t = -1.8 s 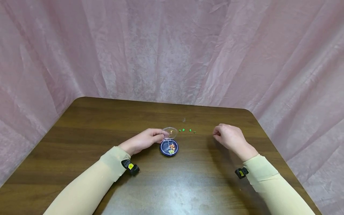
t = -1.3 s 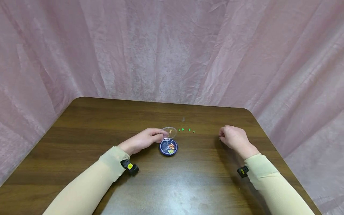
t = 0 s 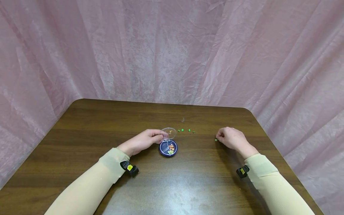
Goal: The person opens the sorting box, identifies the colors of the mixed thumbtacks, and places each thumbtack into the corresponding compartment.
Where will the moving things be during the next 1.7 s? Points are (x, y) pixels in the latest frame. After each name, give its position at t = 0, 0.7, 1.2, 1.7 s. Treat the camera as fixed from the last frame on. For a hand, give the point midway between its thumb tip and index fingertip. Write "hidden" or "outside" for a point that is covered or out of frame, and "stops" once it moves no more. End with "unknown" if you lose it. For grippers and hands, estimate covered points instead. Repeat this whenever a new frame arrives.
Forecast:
green thumbtack: (216, 140) (215, 141) (208, 136) (192, 135)
right hand: (216, 138) (217, 139) (208, 136) (192, 136)

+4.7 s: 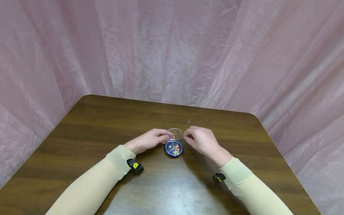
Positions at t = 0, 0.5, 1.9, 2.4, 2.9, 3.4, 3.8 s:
green thumbtack: (199, 134) (199, 134) (200, 136) (200, 136) (198, 133) (186, 131) (187, 126)
right hand: (184, 137) (201, 133) (199, 133) (199, 135) (198, 133) (186, 131) (186, 128)

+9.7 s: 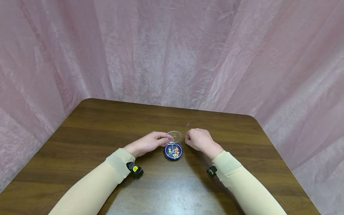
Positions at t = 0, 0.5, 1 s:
green thumbtack: (187, 143) (186, 140) (183, 133)
right hand: (187, 141) (186, 139) (182, 135)

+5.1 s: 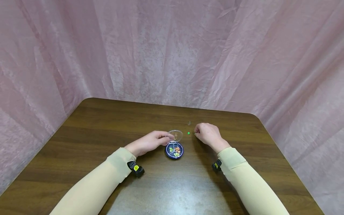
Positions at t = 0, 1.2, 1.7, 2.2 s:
green thumbtack: (195, 134) (196, 137) (195, 137) (188, 132)

